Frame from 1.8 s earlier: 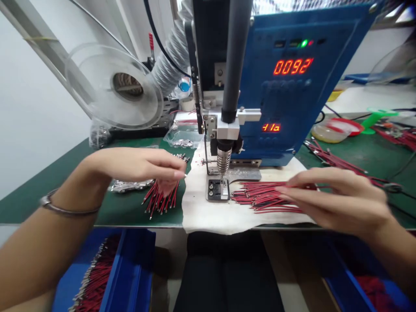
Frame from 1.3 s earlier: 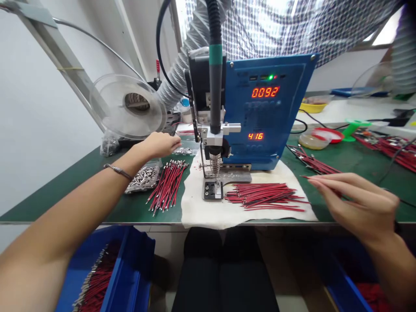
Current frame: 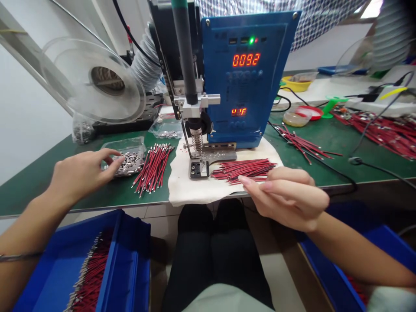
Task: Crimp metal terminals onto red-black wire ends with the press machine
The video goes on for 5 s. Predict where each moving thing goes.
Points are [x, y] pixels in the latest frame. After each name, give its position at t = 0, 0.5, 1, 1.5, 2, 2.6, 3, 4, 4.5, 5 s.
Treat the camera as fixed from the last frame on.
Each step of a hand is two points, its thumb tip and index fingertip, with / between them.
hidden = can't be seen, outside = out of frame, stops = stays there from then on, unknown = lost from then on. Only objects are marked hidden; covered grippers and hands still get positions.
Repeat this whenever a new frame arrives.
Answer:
red-black wire: hidden hidden hidden hidden hidden hidden [224, 162] [211, 160] stops
small metal terminal: hidden hidden hidden hidden hidden hidden [180, 169] [193, 162] [195, 163] [197, 160]
left hand: [122, 160]/[116, 158] [123, 162]/[118, 160] [138, 166]/[133, 167] [130, 162]/[125, 163] [163, 182]/[159, 188] [175, 169]/[174, 171] [181, 174]/[181, 177] [195, 164]/[185, 172] [195, 166]/[187, 176] [197, 162]/[189, 170]
right hand: [254, 177]/[243, 191] [251, 190]/[248, 210] [238, 171]/[230, 166] [237, 169]/[234, 171] [234, 168]/[233, 171] [232, 163]/[232, 165] [225, 163]/[224, 169] [208, 160]/[206, 164] stops

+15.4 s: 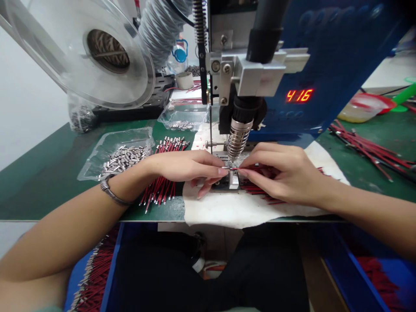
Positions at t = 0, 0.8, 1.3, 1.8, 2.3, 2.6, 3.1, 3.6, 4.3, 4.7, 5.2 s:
left hand: [234, 175]/[210, 187] [235, 177]/[211, 186] [236, 177]/[212, 187] [235, 179]/[211, 186] [234, 178]/[209, 187] [227, 177]/[210, 187] [224, 177]/[208, 186] [226, 176]/[206, 188] [214, 160]/[189, 164] [213, 148]/[195, 149] [213, 149]/[194, 151]
right hand: [245, 171]/[241, 172] [246, 172]/[243, 174] [246, 170]/[238, 171] [246, 170]/[238, 170] [249, 169]/[236, 170] [252, 166]/[235, 168] [248, 169]/[239, 169] stops

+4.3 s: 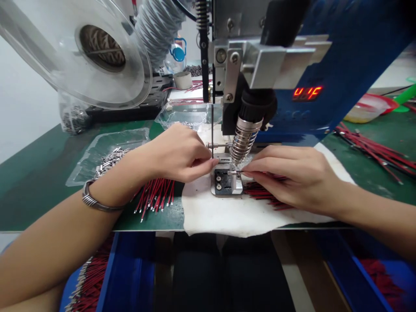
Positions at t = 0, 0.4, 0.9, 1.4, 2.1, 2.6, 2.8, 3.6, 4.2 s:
red-black wire: [256, 173] [258, 174] [257, 173] [259, 173] [259, 174] [258, 174] [259, 173] [260, 175] [267, 185]
small metal terminal: [232, 172] [232, 173] [232, 172] [232, 172] [232, 173] [231, 172] [232, 173] [232, 176] [233, 188]
left hand: [215, 163]/[189, 167] [214, 150]/[194, 151] [214, 151]/[194, 153] [214, 151]/[194, 153] [214, 150]/[196, 152] [213, 151]/[194, 153] [214, 150]/[194, 153] [214, 151]/[193, 153] [214, 146]/[197, 149]
right hand: [252, 173]/[246, 176] [251, 174]/[246, 176] [252, 174]/[247, 177] [253, 172]/[246, 176] [252, 173]/[245, 177] [251, 173]/[245, 176] [251, 173]/[246, 176] [252, 176]/[247, 177] [252, 188]/[255, 189]

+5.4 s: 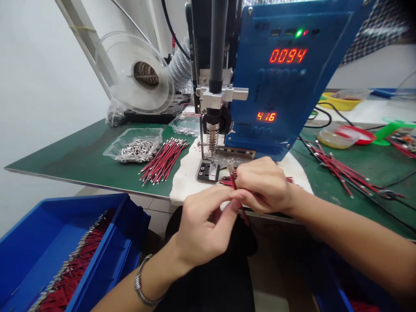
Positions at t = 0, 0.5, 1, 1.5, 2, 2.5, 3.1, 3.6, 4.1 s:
red-black wire: [239, 198] [163, 158] [168, 156] [199, 179] [208, 197] [214, 200] [215, 200] [213, 201] [210, 203]
small metal terminal: [231, 168] [225, 166] [220, 164] [216, 163] [228, 182] [234, 188] [234, 186] [232, 187] [230, 190]
left hand: [237, 203]/[241, 208] [166, 154]/[157, 162] [168, 153]/[163, 156] [184, 195]/[182, 218] [186, 209]/[189, 221] [192, 216]/[193, 221] [192, 218]/[194, 222] [189, 219]/[193, 221] [188, 220]/[192, 223]
right hand: [232, 193]/[247, 200] [224, 180]/[250, 189] [227, 178]/[251, 186] [227, 187]/[253, 190] [235, 194]/[258, 196] [234, 194]/[257, 196] [233, 193]/[258, 195] [230, 192]/[257, 195] [228, 196]/[256, 196]

